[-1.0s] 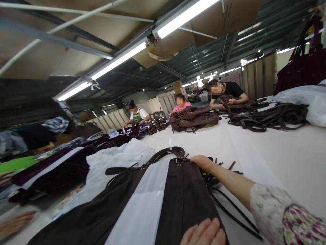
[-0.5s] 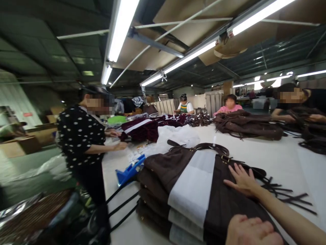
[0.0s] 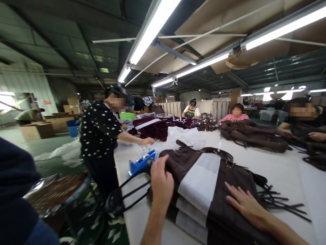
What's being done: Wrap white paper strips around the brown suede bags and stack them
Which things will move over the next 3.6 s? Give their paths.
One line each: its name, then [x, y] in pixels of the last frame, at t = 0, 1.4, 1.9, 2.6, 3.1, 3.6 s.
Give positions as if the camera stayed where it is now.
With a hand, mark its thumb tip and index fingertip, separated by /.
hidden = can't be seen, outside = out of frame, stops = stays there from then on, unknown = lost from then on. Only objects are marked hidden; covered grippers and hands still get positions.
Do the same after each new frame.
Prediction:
right hand: [228, 201]/[227, 187] [219, 201]/[220, 186] [219, 202]/[220, 188] stops

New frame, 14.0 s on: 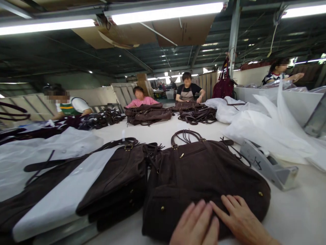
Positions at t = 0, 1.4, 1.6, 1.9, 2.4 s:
brown suede bag with gold studs: [204, 178] [194, 160] stops
left hand: [205, 231]/[210, 209] [186, 140]/[183, 140] [187, 140]/[183, 139] [189, 136]/[189, 135] [194, 136]/[193, 136]
right hand: [225, 215]/[212, 204] [196, 132]/[196, 131] [196, 131]/[196, 130] [197, 131]/[197, 128] [197, 136]/[196, 134]

